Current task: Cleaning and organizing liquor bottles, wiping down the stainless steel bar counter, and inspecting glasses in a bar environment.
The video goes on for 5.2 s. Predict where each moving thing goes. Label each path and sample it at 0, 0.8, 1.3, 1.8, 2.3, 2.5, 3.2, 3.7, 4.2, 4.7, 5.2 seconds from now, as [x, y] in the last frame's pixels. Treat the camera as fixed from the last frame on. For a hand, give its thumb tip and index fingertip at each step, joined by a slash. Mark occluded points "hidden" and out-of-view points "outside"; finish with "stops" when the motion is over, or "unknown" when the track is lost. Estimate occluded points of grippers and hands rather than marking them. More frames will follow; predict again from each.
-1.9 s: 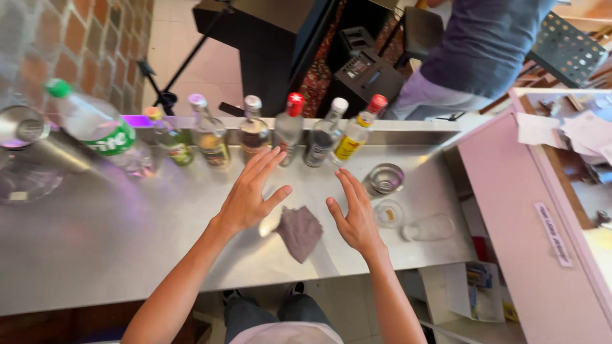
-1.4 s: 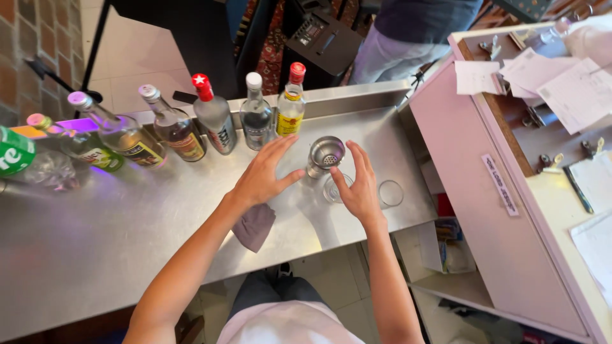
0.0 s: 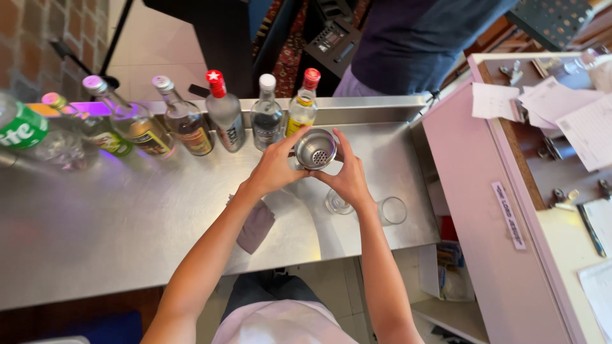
short steel cocktail shaker: [316, 151] [53, 252] outside outside outside outside outside stops
Sprite plastic bottle: [29, 132] [29, 132] [29, 132] [29, 132] [29, 132] [29, 132] [29, 132] [29, 132] [23, 116] [36, 112] [38, 107]
left hand: [314, 176]/[309, 125] [69, 285]/outside outside outside outside outside outside outside outside outside outside
right hand: [308, 175]/[332, 128] [74, 281]/[55, 225] outside outside outside outside [5, 164]/[23, 145] outside outside outside outside

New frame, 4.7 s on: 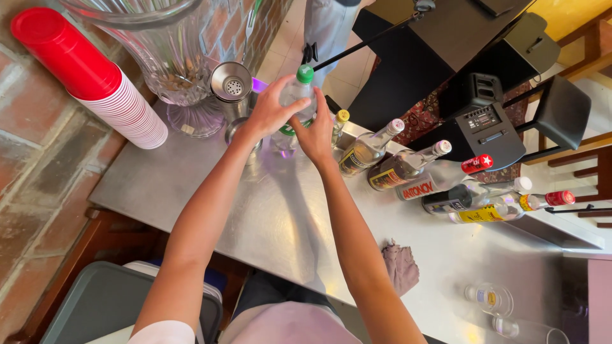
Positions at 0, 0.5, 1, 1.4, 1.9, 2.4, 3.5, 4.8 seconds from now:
short steel cocktail shaker: [237, 134] [237, 134] [237, 134] [237, 134] [223, 125] [241, 106] [250, 96] [256, 106]
left hand: [307, 102]/[295, 75] [315, 105]/[303, 75] [283, 122]/[264, 77] [213, 156]/[200, 142] [225, 143]/[216, 130] [238, 122]/[231, 109] [243, 121]/[239, 111] [254, 113]/[254, 106]
right hand: [289, 115]/[316, 85] [297, 118]/[326, 89] [287, 126]/[317, 89] [254, 163]/[263, 142] [244, 148]/[252, 130] [244, 135]/[266, 116] [247, 140]/[261, 116] [275, 162]/[277, 149]

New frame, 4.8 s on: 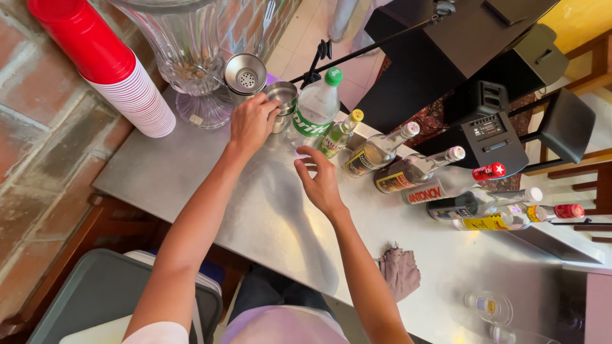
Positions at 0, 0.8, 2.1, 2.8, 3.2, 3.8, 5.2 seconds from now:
short steel cocktail shaker: [281, 103] [283, 103] [268, 119] stops
left hand: [277, 110]/[279, 103] [271, 110]/[280, 107] [272, 150]/[269, 125] [330, 210]/[336, 185] [406, 271]/[418, 243] outside outside
right hand: [296, 161]/[298, 148] [299, 162]/[299, 150] [290, 164]/[297, 143] [360, 222]/[376, 203] [423, 279]/[443, 260] outside outside

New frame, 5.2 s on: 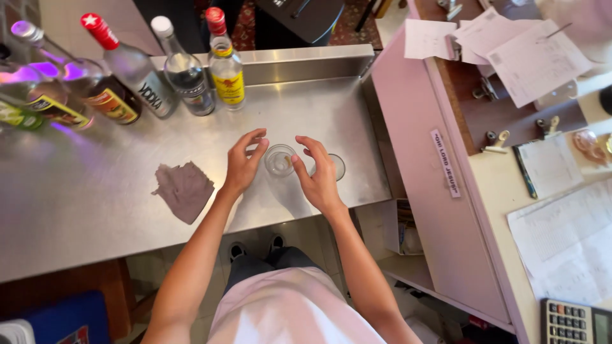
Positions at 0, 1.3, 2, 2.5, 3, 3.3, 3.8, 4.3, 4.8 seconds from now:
clear plastic cup: [280, 161] [253, 155] [162, 170] [56, 178] [18, 173] [48, 180] [82, 182] [82, 183] [75, 188]
small clear shot glass: hidden hidden hidden hidden hidden hidden [38, 191] [35, 193] outside
left hand: [270, 146]/[266, 133] [228, 151]/[239, 140] [158, 192]/[111, 159] [33, 196]/outside outside [31, 196]/outside [64, 200]/[2, 177] [66, 201]/[5, 175] [63, 205]/outside
right hand: [292, 158]/[296, 139] [267, 143]/[251, 138] [153, 149]/[134, 152] [91, 179]/[97, 166] [121, 205]/[116, 184] [70, 166]/[71, 156] [23, 196]/[20, 179] [31, 188]/[27, 181] outside

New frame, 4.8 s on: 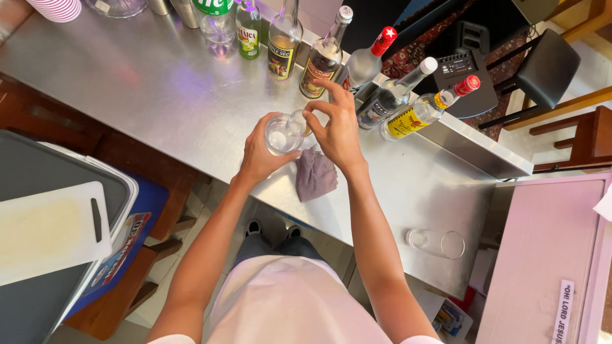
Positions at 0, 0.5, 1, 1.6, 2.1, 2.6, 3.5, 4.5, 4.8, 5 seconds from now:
clear plastic cup: [283, 135] [247, 132] [243, 132] [242, 132] [241, 133] [246, 128] [322, 120] [329, 121] [335, 122] [335, 119]
small clear shot glass: [299, 124] [284, 129] [278, 147] [277, 150] hidden hidden hidden hidden hidden hidden
grey-mauve cleaning cloth: [316, 176] [316, 176] [316, 176] [316, 176] [316, 176] [316, 176] [316, 176] [327, 166] [354, 142] [358, 131]
left hand: [300, 156]/[277, 113] [265, 146]/[239, 116] [262, 146]/[232, 117] [261, 146]/[231, 115] [261, 148]/[225, 113] [263, 141]/[236, 111] [342, 146]/[322, 91] [345, 150]/[331, 90] [351, 153]/[337, 94] [354, 149]/[334, 87]
right hand: [305, 115]/[308, 112] [292, 122]/[294, 121] [286, 139]/[286, 138] [285, 143]/[288, 140] [260, 115]/[262, 113] [263, 118]/[261, 112] [339, 145]/[335, 138] [336, 160]/[332, 153] [370, 136]/[355, 117] [374, 137]/[364, 118]

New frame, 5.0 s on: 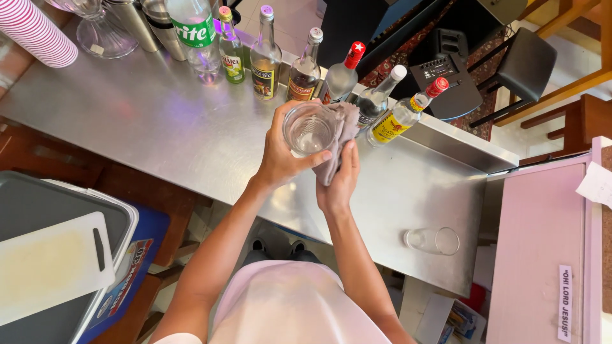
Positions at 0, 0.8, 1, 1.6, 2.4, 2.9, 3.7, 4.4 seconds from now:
clear plastic cup: [310, 130] [316, 125] [321, 132] [345, 132] [339, 133] [329, 127] stops
grey-mauve cleaning cloth: [338, 140] [347, 129] [352, 126] [369, 126] [367, 132] [364, 116] [353, 124] [354, 121]
left hand: [330, 156]/[306, 101] [335, 147]/[319, 98] [336, 152]/[325, 105] [351, 155]/[322, 115] [353, 155]/[318, 95] [327, 136]/[320, 98] [304, 119]/[319, 102] [315, 122]/[332, 106]
right hand: [352, 143]/[341, 126] [348, 144]/[345, 122] [358, 143]/[351, 120] [364, 144]/[361, 126] [365, 151]/[369, 128] [369, 130]/[364, 105] [363, 138]/[353, 114] [364, 132]/[352, 108]

